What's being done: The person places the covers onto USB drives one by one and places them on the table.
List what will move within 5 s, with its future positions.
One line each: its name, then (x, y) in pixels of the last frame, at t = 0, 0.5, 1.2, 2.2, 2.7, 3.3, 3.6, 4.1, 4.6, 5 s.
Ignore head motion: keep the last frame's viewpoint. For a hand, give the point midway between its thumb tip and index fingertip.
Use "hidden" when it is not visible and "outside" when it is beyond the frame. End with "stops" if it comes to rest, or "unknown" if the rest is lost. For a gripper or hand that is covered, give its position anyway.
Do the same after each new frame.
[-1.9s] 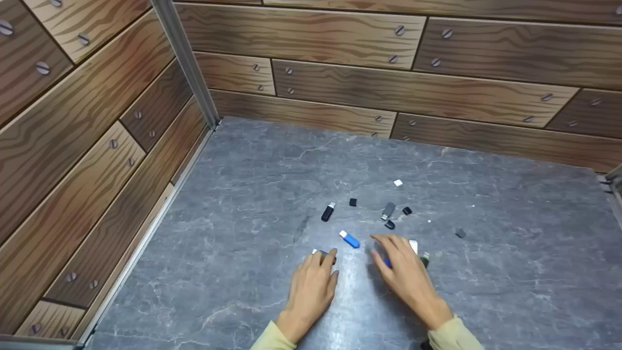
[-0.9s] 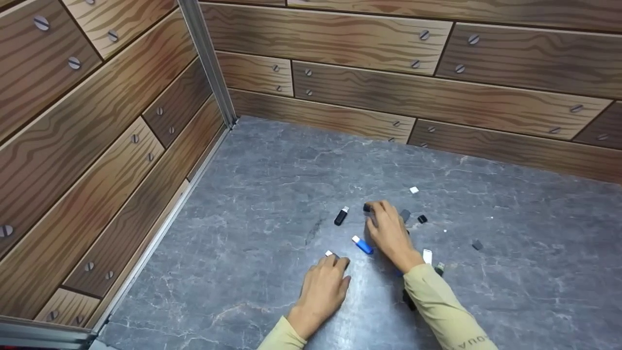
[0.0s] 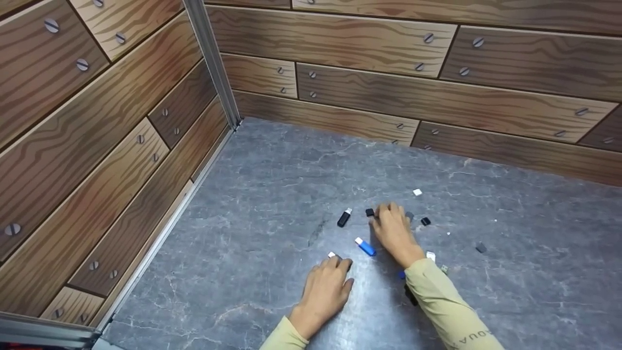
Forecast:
dark gray USB cap: (369, 212) (369, 211) (367, 212) (370, 215) (370, 216) (370, 217) (371, 218) (371, 216) (372, 218) (381, 237)
left hand: (358, 273) (358, 272) (357, 273) (349, 266) (345, 265) (342, 264) (344, 264) (348, 262) stops
right hand: (382, 222) (382, 220) (378, 218) (378, 220) (379, 220) (379, 221) (381, 220) (381, 221) (381, 224) (390, 243)

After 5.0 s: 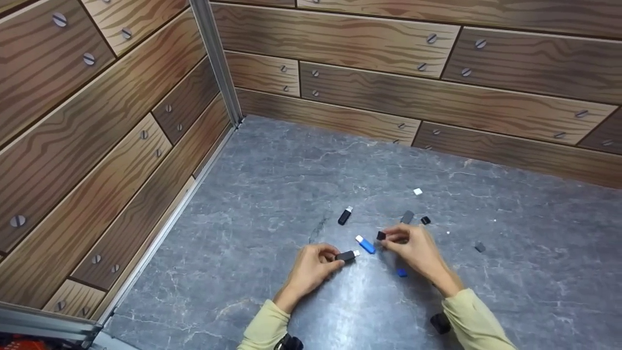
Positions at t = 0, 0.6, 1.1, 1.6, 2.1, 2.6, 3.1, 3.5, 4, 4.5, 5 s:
dark gray USB drive: (346, 256) (354, 265) (363, 279) (373, 287) (376, 288) (379, 289) (378, 291) stops
dark gray USB cap: (381, 235) (386, 261) (391, 281) (392, 290) (391, 291) (389, 292) (389, 294) (389, 293) (388, 294) stops
left hand: (350, 263) (356, 269) (365, 281) (373, 289) (378, 291) stops
right hand: (390, 241) (394, 265) (400, 285) (402, 295) (400, 296) (396, 296) (396, 297) (395, 296) (395, 296) (395, 300) (394, 303)

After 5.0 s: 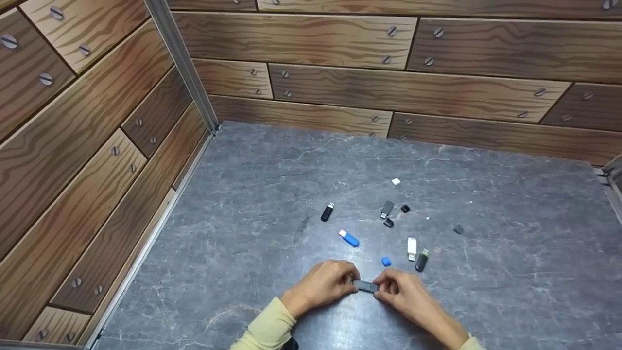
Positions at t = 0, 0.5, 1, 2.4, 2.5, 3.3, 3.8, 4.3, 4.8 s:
blue USB drive: (350, 238) (350, 238) (350, 238) (344, 242) (345, 241) (347, 248) (350, 252) (358, 260) (364, 265)
left hand: (367, 286) (365, 283) (363, 258) (352, 249) (352, 248) (350, 252) (354, 255) (360, 261) (364, 268)
right hand: (381, 292) (385, 289) (388, 268) (392, 261) (391, 260) (392, 264) (393, 266) (391, 265) (389, 271)

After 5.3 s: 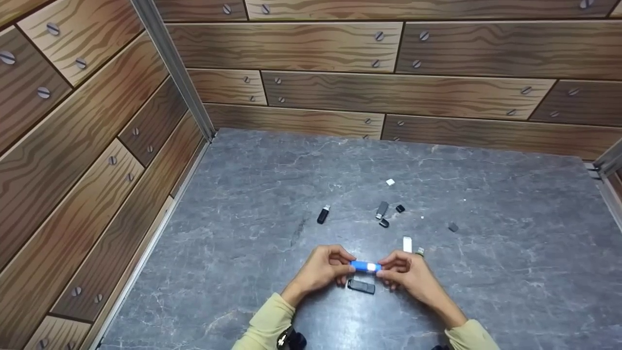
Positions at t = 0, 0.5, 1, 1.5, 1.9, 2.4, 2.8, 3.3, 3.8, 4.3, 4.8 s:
left hand: (363, 269) (365, 270) (367, 271) (367, 271) (367, 271) (365, 268) (364, 269) (364, 269) (354, 260) (331, 239) (331, 229)
right hand: (385, 273) (383, 274) (382, 273) (381, 273) (381, 274) (378, 272) (378, 273) (378, 273) (380, 271) (388, 260) (404, 241)

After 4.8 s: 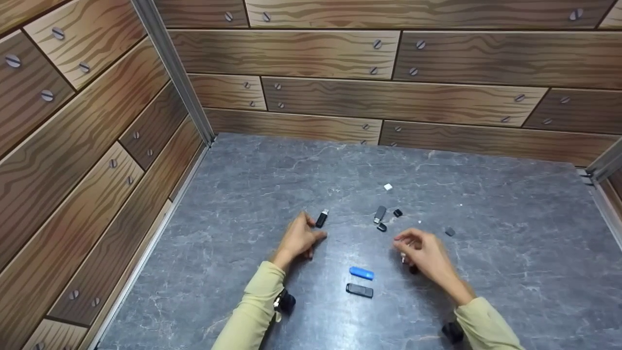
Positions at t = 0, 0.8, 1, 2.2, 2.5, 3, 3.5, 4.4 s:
glossy black USB drive: (322, 219) (322, 218) (321, 219) (324, 219) (324, 219) (326, 220) (328, 220) (344, 229)
left hand: (329, 233) (328, 227) (327, 227) (329, 228) (329, 228) (330, 226) (332, 226) (346, 232)
right hand: (401, 245) (410, 219) (407, 217) (407, 219) (405, 218) (403, 218) (404, 220) (407, 228)

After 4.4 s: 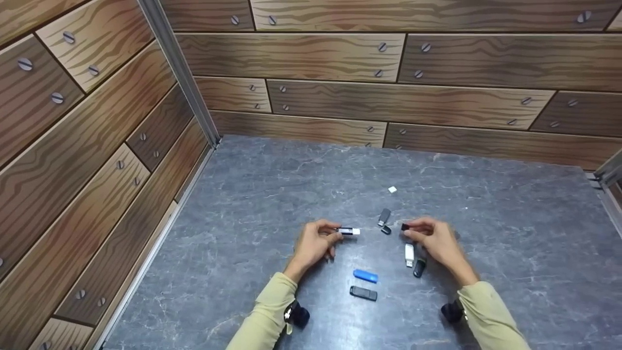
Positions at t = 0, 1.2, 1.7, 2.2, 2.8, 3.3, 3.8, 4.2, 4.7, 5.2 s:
glossy black USB drive: (348, 231) (364, 248) (365, 250) (366, 253) stops
black USB cap: (405, 227) (380, 249) (378, 251) (376, 255) (376, 259) stops
left hand: (350, 234) (365, 251) (367, 253) (367, 256) (367, 259) (369, 258) (369, 259) (369, 258) (390, 269) (427, 286)
right hand: (412, 231) (388, 252) (386, 255) (384, 259) (384, 262) (384, 264) (385, 265) (396, 259) (421, 248) (423, 241)

